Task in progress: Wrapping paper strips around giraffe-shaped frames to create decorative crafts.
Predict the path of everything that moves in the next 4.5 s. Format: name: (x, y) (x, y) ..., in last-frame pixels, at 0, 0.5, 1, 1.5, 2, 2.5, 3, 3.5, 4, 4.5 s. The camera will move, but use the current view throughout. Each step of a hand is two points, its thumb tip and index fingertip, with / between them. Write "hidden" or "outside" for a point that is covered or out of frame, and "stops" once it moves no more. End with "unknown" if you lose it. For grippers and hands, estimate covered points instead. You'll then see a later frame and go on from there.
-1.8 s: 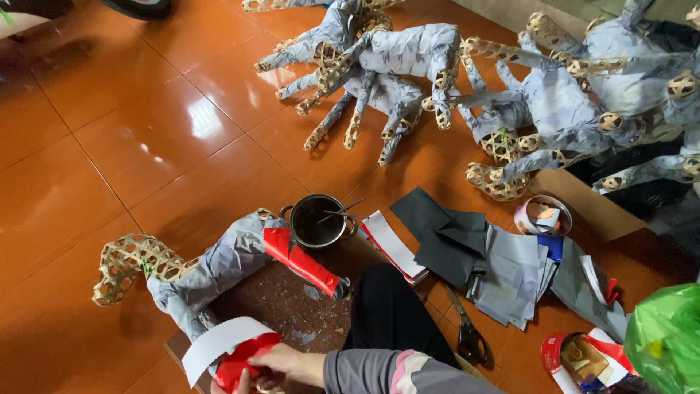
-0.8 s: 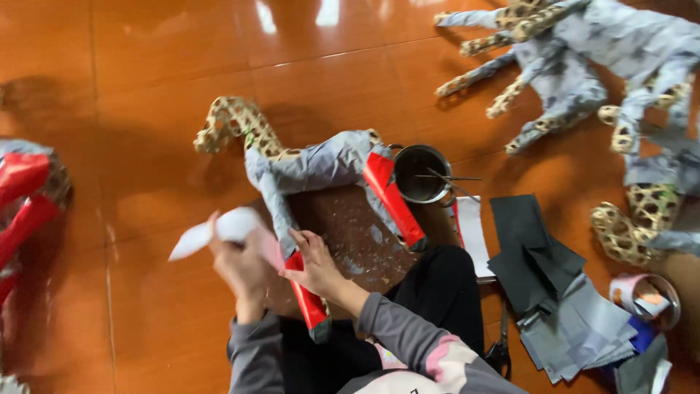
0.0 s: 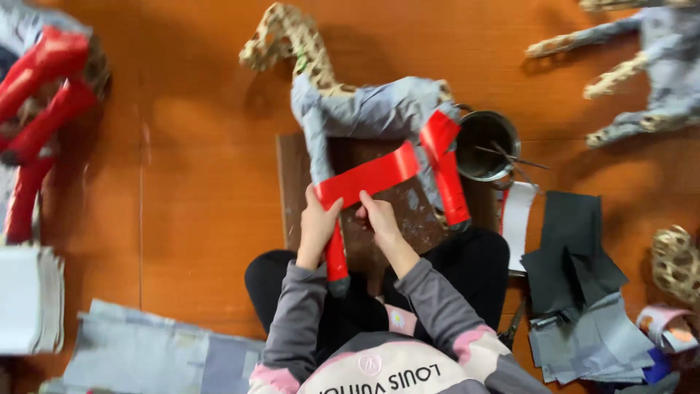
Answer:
woven giraffe frame with grey paper body: (366, 112) (365, 112) (385, 105) (413, 112) (385, 123) (375, 132) (375, 136) (364, 142) (358, 140) (360, 135)
red paper strip with white backing: (369, 177) (299, 189) (316, 164) (323, 165) (320, 165) (322, 162) (326, 160) (343, 177) (343, 174) (333, 189)
thin wooden glue stick: (511, 161) (511, 161) (511, 161) (494, 154) (466, 186) (341, 186) (496, 138) (496, 175) stops
left hand: (340, 200)/(313, 186) (349, 205)/(309, 172) (316, 168)/(274, 142) (333, 165)/(333, 146) (316, 174)/(323, 148) (317, 182)/(317, 151) (322, 180)/(326, 148) (320, 157)/(335, 149) (335, 187)/(310, 175) (340, 194)/(308, 175)
right hand: (360, 191)/(357, 210) (313, 170)/(310, 179) (401, 164)/(400, 155) (507, 187)/(503, 175) (468, 185)/(459, 179) (377, 206)/(367, 200) (502, 170)/(504, 160) (342, 193)/(343, 200) (344, 184)/(346, 192) (320, 168)/(322, 177)

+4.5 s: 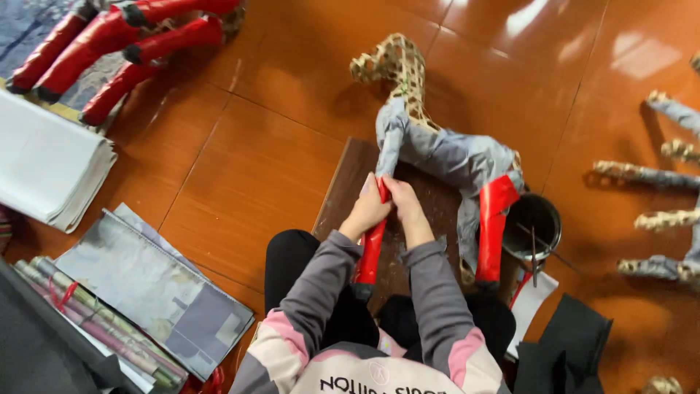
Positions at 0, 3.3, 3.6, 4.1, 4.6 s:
woven giraffe frame with grey paper body: (443, 156) (310, 132) stops
red paper strip with white backing: (381, 197) (366, 196) stops
black paper square: hidden hidden (394, 308) (368, 286) (366, 263)
left hand: (393, 201)/(371, 173) (342, 274)/(337, 284) (371, 311)/(367, 304) (337, 273)/(330, 264) (344, 254)/(357, 261)

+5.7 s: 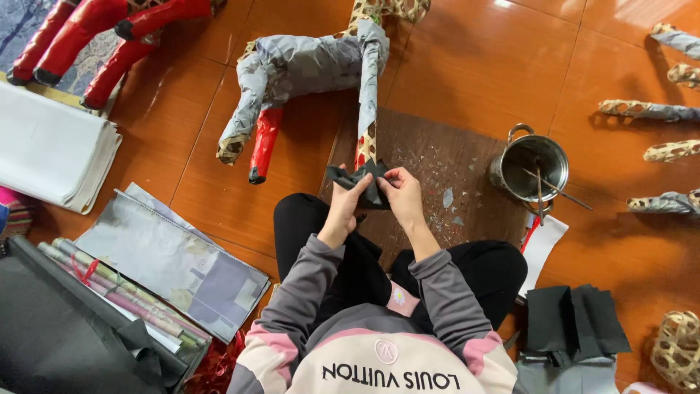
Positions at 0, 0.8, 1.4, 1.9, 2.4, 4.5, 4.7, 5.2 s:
woven giraffe frame with grey paper body: (314, 66) (325, 74) (323, 78) (320, 76) (317, 75) (341, 61) stops
black paper square: (366, 184) (384, 207) (372, 198) stops
long red paper strip with white backing: (542, 250) (542, 250) (542, 250) (542, 250) (542, 250) (510, 260) (435, 232) (449, 240)
left hand: (374, 174)/(344, 165) (387, 189)/(368, 174) (386, 184)/(372, 172) (390, 192)/(371, 171) (388, 185)/(374, 177) (435, 196)/(421, 205) (456, 248)/(457, 252) (438, 227)/(452, 207)
right hand: (377, 179)/(381, 177) (380, 224)/(382, 219) (378, 201)/(389, 190) (378, 192)/(383, 194) (375, 194)/(382, 179) (500, 255)/(500, 252) (451, 259)/(446, 261) (449, 245)/(464, 219)

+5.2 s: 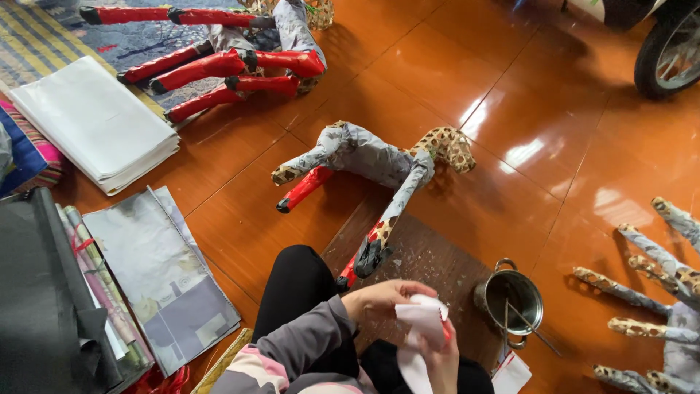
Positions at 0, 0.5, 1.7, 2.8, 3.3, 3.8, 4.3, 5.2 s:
woven giraffe frame with grey paper body: (374, 158) (374, 158) (374, 158) (374, 156) (372, 157) (368, 159) (370, 159) (366, 170)
long red paper strip with white backing: (421, 334) (443, 370) (434, 367) (470, 308) (461, 316) (457, 317) (453, 314) (404, 295)
left hand: (419, 307)/(434, 295) (422, 287)/(423, 274) (375, 313)/(378, 304) (359, 237)/(359, 246) (352, 243)/(350, 252) (354, 253)/(359, 248) (370, 268)/(364, 253) (371, 263)/(359, 233)
right hand: (421, 338)/(439, 318) outside (531, 298)/(532, 303) (372, 261)/(370, 242) (387, 267)/(393, 270) (374, 264)/(376, 275) (382, 268)/(375, 272) (368, 255)/(361, 263)

